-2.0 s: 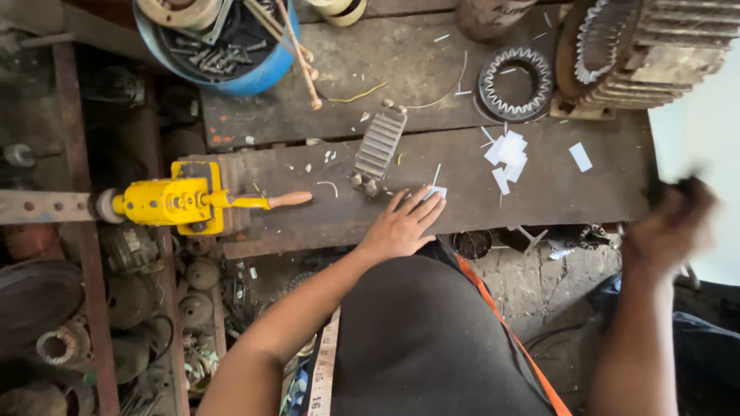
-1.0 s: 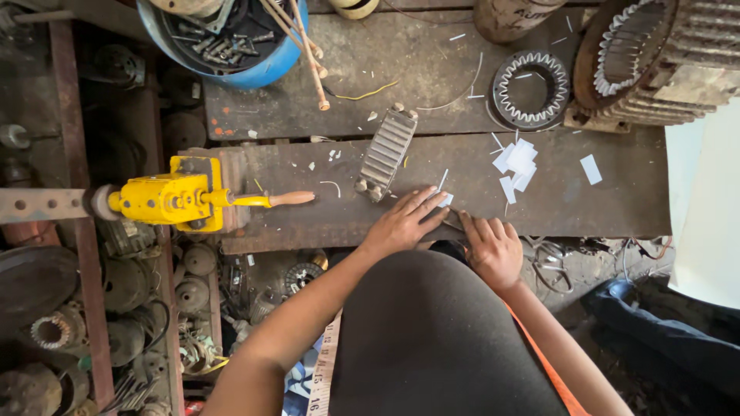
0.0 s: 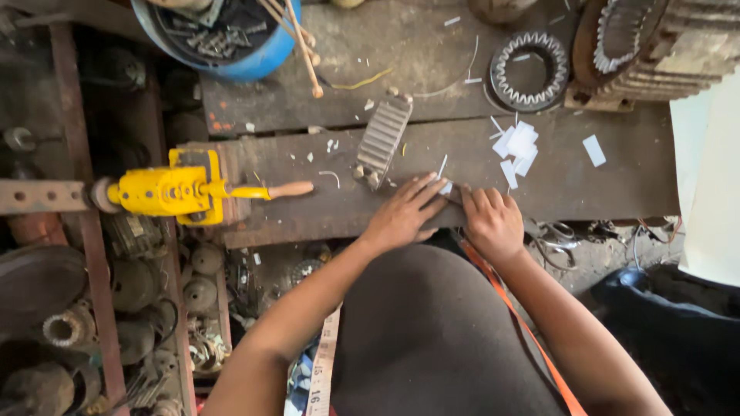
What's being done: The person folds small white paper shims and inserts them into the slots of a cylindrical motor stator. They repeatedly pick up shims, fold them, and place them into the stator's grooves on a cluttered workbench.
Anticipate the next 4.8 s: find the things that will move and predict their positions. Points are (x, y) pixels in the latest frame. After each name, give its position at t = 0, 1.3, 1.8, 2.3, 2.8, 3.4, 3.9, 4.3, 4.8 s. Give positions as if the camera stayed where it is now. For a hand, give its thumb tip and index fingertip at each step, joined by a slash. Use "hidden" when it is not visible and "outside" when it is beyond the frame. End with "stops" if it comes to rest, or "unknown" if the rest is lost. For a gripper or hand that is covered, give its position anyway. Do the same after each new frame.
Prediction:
large metal scissors: (509, 221) (518, 228) (510, 230) (504, 220) (504, 212) (500, 207) (499, 209) (498, 213) (500, 223)
white paper shim: (444, 187) (442, 187) (430, 169) stops
left hand: (433, 232)/(445, 198) (443, 190)/(449, 173) (435, 180)/(424, 172) (433, 215)/(438, 186) (439, 212)/(437, 187) (438, 212)/(437, 184) (439, 209)/(438, 180) (437, 205)/(436, 182) (431, 184)/(443, 167)
right hand: (473, 214)/(465, 184) (478, 229)/(466, 208) (472, 220)/(463, 196) (467, 211)/(455, 186) (461, 207)/(455, 181) (459, 202)/(455, 173) (460, 203)/(455, 175) (462, 208)/(456, 176) (458, 217)/(447, 191)

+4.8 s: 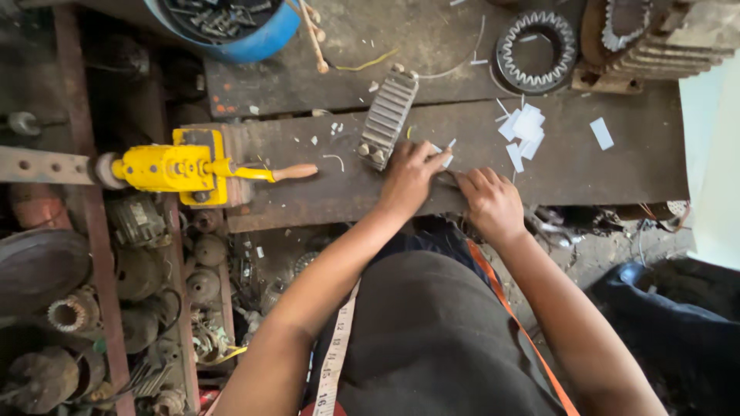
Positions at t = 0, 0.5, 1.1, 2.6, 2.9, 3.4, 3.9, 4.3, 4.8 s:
small ribbed metal stator: (388, 117) (388, 117) (388, 117) (389, 111) (396, 103) (384, 96) (378, 100) (378, 105) (383, 112)
large metal scissors: (509, 208) (509, 210) (566, 141) stops
white paper shim: (441, 155) (444, 154) (454, 177) (412, 110) (414, 102) hidden hidden hidden hidden
left hand: (439, 168)/(451, 151) (442, 169)/(450, 145) (455, 179)/(454, 174) (374, 85)/(377, 84) (380, 74)/(382, 73) (372, 65)/(377, 71) (364, 65)/(372, 71) (363, 75)/(363, 72) (367, 92)/(393, 102)
right hand: (466, 200)/(455, 174) (464, 210)/(452, 190) (511, 153)/(507, 127) (418, 112)/(420, 100) (421, 101)/(418, 89) (415, 113)/(406, 95) (408, 109)/(414, 95) (430, 119)/(426, 101) (502, 111)/(521, 89)

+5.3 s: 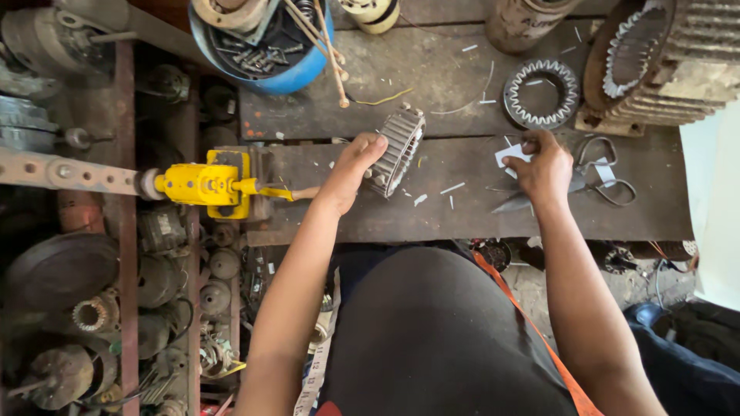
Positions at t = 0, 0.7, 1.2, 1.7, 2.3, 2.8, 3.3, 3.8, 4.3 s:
white paper shim: (512, 155) (534, 162) (455, 222) (450, 221) (477, 208) (476, 206) (482, 218) (478, 211) (476, 213)
left hand: (380, 141)/(388, 145) (375, 208)/(360, 198) (448, 214)/(453, 207) (448, 206)/(450, 198) (476, 212)/(474, 212) (466, 198)/(469, 194) (480, 207)/(484, 196) (471, 203)/(474, 191) (478, 197)/(477, 195)
right hand: (502, 160)/(525, 135) (520, 170)/(537, 156) (466, 216)/(468, 210) (462, 209)/(463, 203) (480, 207)/(493, 202) (472, 222)/(487, 204) (492, 207)/(501, 200) (488, 202)/(494, 197) (484, 202)/(497, 199)

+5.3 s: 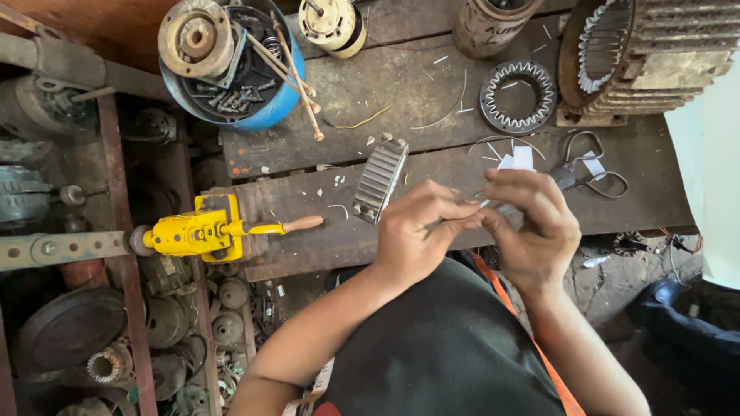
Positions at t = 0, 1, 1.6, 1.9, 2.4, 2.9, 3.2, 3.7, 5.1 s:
white paper shim: (481, 205) (451, 190) (447, 210) (452, 216) (429, 212) (440, 217) (429, 235) (419, 182) hidden
left hand: (478, 221)/(472, 205) (435, 199)/(434, 190) (445, 219)/(440, 205) (447, 223)/(442, 215) (419, 206)/(421, 208) (430, 223)/(428, 214) (418, 230)/(418, 221) (363, 187)/(359, 172) (384, 142)/(388, 158)
right hand: (476, 209)/(490, 185) (462, 207)/(472, 187) (455, 211)/(455, 196) (448, 217)/(442, 201) (469, 176)/(475, 177) (458, 218)/(451, 206) (431, 245)/(429, 220) (423, 188)/(423, 173) (411, 187)/(409, 177)

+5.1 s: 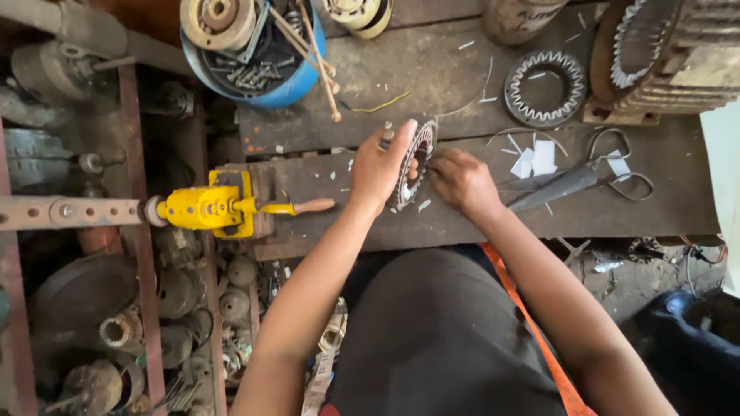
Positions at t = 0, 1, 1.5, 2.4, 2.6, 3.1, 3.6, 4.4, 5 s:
small ribbed metal stator: (410, 164) (430, 148) (412, 161) stops
white paper shim: hidden hidden (553, 155) (468, 226) (468, 236) (474, 234) (473, 221) (458, 213) (460, 223)
left hand: (410, 126)/(412, 144) (417, 149)/(414, 143) (397, 183)/(400, 161) (421, 219)/(405, 198) (464, 225)/(462, 215) (472, 214)/(474, 215) (467, 214)/(468, 199) (446, 204)/(449, 198) (453, 213)/(457, 201)
right hand: (433, 176)/(432, 164) (536, 153)/(567, 134) (554, 148)/(566, 143) (481, 225)/(482, 209) (480, 229)/(486, 224) (484, 226)/(489, 215) (483, 208)/(488, 206) (462, 228)/(474, 213) (467, 213)/(470, 208)

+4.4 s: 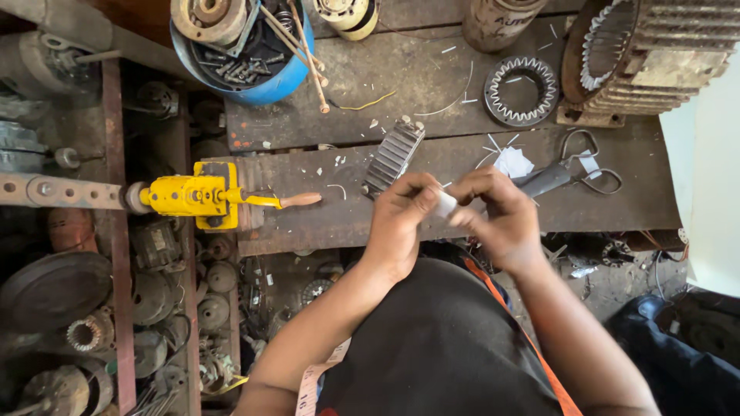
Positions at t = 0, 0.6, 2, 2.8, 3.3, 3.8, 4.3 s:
white paper shim: (444, 205) (446, 214) (451, 200) (449, 186) (430, 184) (406, 177) (376, 168)
left hand: (433, 196)/(435, 191) (439, 205)/(443, 194) (442, 205)/(442, 205) (448, 197)/(447, 177) (426, 191)/(426, 186) (423, 188)/(420, 187) (365, 179)/(367, 165)
right hand: (448, 218)/(459, 203) (452, 203)/(455, 198) (449, 200)/(458, 192) (453, 185)/(464, 171) (429, 189)/(428, 171) (424, 185)/(426, 176) (440, 158)/(442, 146)

